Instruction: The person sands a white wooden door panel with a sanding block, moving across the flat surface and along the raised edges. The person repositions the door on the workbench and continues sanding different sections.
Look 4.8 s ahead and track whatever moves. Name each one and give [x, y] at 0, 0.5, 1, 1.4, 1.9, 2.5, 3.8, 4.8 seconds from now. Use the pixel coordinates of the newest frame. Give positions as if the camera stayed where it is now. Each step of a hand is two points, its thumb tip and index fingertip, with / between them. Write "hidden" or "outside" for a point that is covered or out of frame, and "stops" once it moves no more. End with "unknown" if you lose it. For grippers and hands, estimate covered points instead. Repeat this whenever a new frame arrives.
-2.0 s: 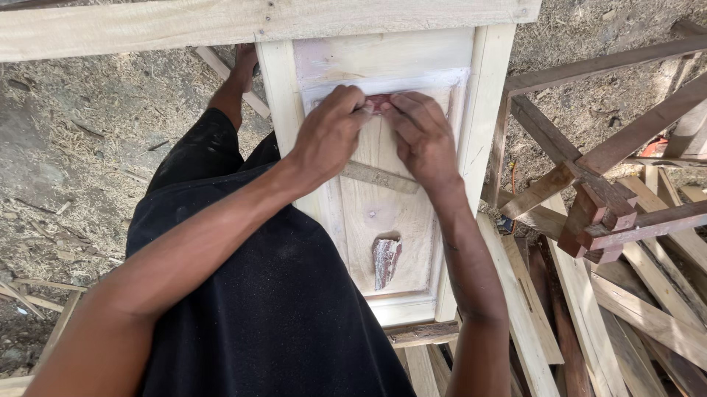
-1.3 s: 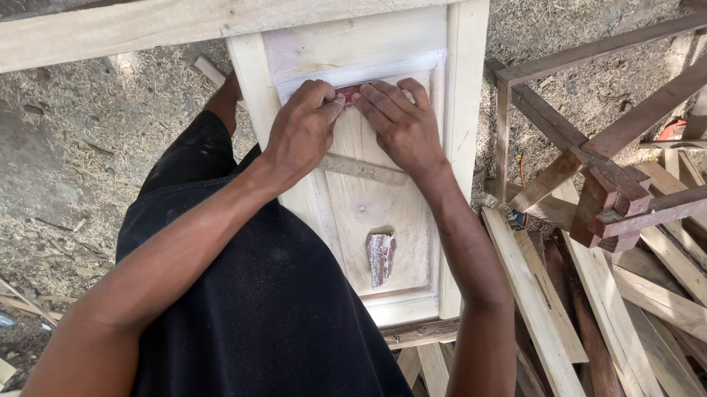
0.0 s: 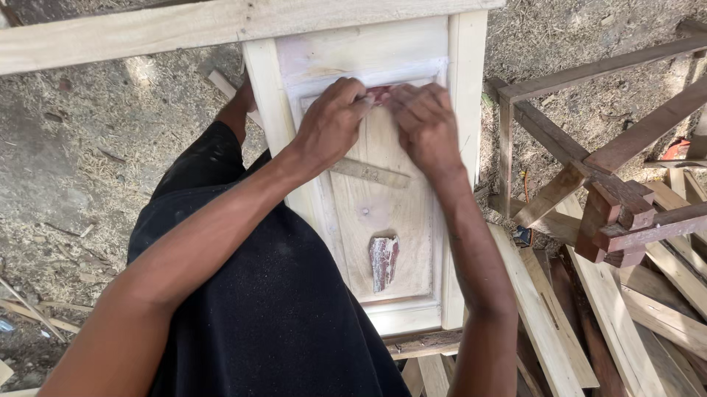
folded red sandpaper: [379, 94] [378, 92] [388, 94] [392, 87] [401, 92] [354, 101] [346, 94] [349, 100]
left hand: [357, 111]/[365, 109] [356, 111]/[364, 110] [366, 108]/[374, 109] [369, 107]/[380, 103] [381, 107]/[385, 107] [338, 117]/[350, 108] [330, 110]/[345, 106] [334, 111]/[341, 111]
right hand: [400, 102]/[385, 98] [396, 93]/[381, 96] [403, 93]/[391, 97] [409, 104]/[398, 96] [418, 102]/[404, 98] [369, 113]/[354, 98] [372, 103]/[354, 98] [371, 116]/[360, 105]

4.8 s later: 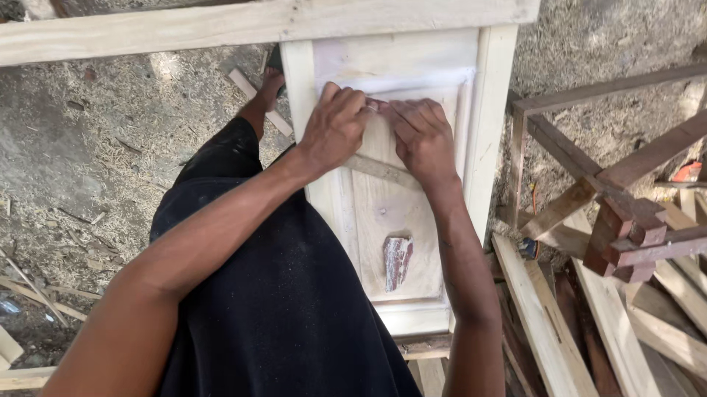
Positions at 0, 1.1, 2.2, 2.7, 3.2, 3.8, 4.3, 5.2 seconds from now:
folded red sandpaper: [376, 105] [423, 86] [407, 95] [390, 97] [383, 101] [419, 93] [423, 92] [512, 181]
left hand: [360, 115]/[367, 115] [402, 98]/[408, 96] [393, 106]/[400, 101] [374, 112]/[383, 106] [374, 108]/[381, 106] [396, 106]/[408, 102] [397, 108]/[408, 103] [386, 144]/[385, 108]
right hand: [396, 121]/[387, 110] [436, 98]/[424, 98] [430, 105]/[414, 99] [412, 110]/[398, 101] [404, 105]/[391, 101] [432, 100]/[420, 96] [432, 98]/[423, 96] [516, 191]/[525, 183]

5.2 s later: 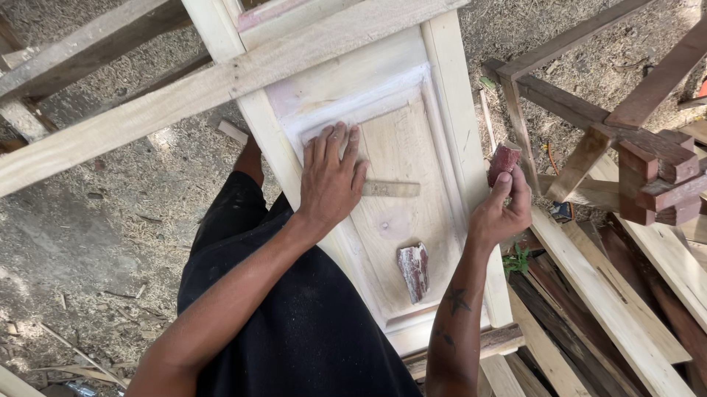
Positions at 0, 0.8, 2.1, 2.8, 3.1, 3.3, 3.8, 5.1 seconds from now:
folded red sandpaper: [504, 163] [517, 161] [516, 160] [426, 127] [419, 106] [426, 113] [426, 128] [423, 126]
left hand: [365, 163]/[354, 129] [406, 148]/[405, 108] [398, 192]/[396, 171] [430, 122]/[417, 134] [426, 102]/[412, 112] [430, 113]/[415, 122] [428, 127]/[411, 146] [422, 125]/[409, 140]
right hand: [510, 173]/[518, 162] [522, 168]/[527, 161] [516, 171]/[524, 164] [426, 153]/[435, 134] [422, 136]/[429, 115] [424, 141]/[431, 121] [424, 154]/[432, 136] [418, 151]/[432, 130]

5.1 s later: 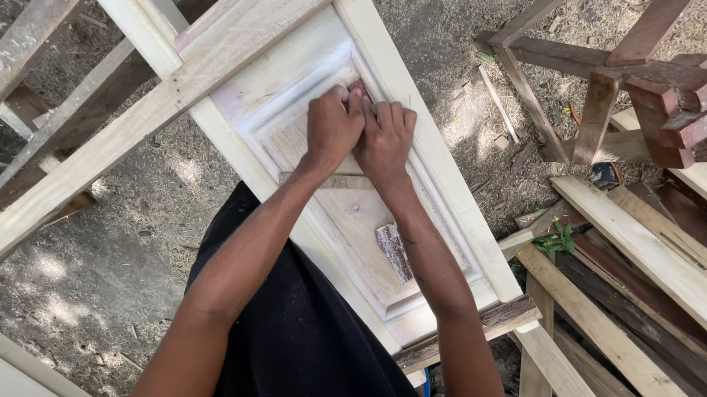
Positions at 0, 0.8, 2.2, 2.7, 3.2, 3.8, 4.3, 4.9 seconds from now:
folded red sandpaper: [358, 93] [361, 121] [349, 84] [334, 72] [328, 58] [342, 53] [314, 115] [384, 189]
left hand: [359, 92]/[351, 110] [344, 117]/[334, 88] [233, 74]/[229, 82] [230, 73]/[227, 79] [231, 70]/[226, 78] [231, 71]/[227, 80] [280, 103]/[279, 90] [346, 90]/[351, 50]
right hand: [359, 119]/[363, 93] [370, 133]/[369, 121] [345, 95]/[351, 73] [342, 74]/[341, 61] [333, 71]/[332, 57] [347, 60]/[345, 47] [322, 112]/[332, 94] [392, 190]/[399, 182]

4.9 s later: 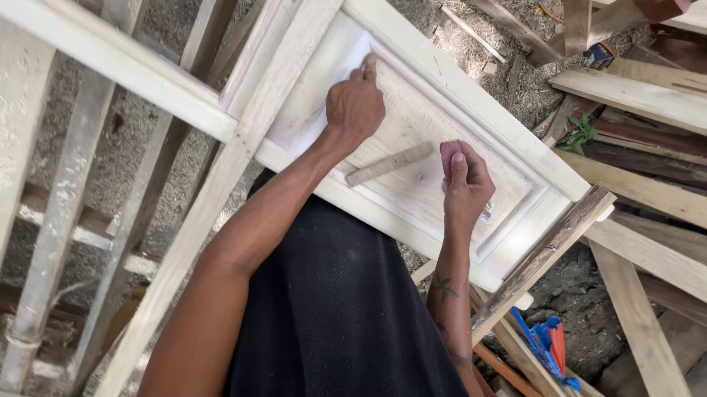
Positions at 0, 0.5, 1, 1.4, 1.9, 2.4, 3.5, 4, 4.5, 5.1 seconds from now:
folded red sandpaper: [450, 157] [396, 144] [385, 114] [371, 70] [358, 37] [359, 39] [366, 32] [367, 38] [361, 29] [365, 44]
left hand: [376, 90]/[367, 54] [371, 84]/[366, 50] [365, 91]/[355, 102] [366, 60]/[363, 65] [366, 34]/[356, 45] [375, 37]/[370, 43] [380, 28]/[376, 39] [384, 32]/[380, 37] [376, 26]/[374, 31] [383, 46]/[376, 56]
right hand: [459, 153]/[459, 144] [403, 146]/[406, 137] [395, 111]/[397, 101] [367, 82]/[377, 61] [370, 69]/[376, 38] [367, 59]/[379, 38] [366, 49]/[379, 42] [371, 51]/[379, 41] [368, 48]/[376, 36] [375, 61]/[380, 51]

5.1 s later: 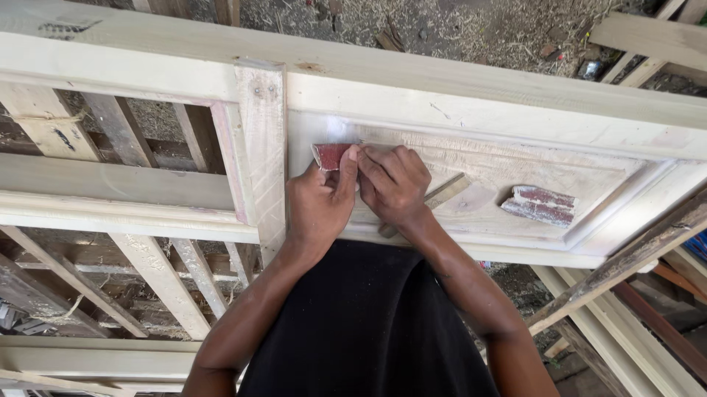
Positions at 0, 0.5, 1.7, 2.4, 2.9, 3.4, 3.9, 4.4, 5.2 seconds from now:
folded red sandpaper: [334, 156] [318, 141] [325, 151] [349, 150] [337, 149] [334, 148] [333, 152] [335, 159] [335, 146]
left hand: [354, 157]/[353, 159] [341, 142]/[352, 171] [346, 155]/[343, 174] [276, 139]/[265, 122] [262, 116]/[246, 102] [251, 122]/[239, 108] [246, 114]/[231, 101] [255, 117]/[240, 104] [253, 114]/[239, 99]
right hand: [355, 159]/[354, 153] [342, 154]/[344, 135] [347, 169]/[347, 153] [346, 153]/[356, 149] [337, 137]/[347, 152] [335, 132]/[344, 151] [334, 131]/[342, 153] [337, 136]/[347, 164] [337, 125]/[345, 148]

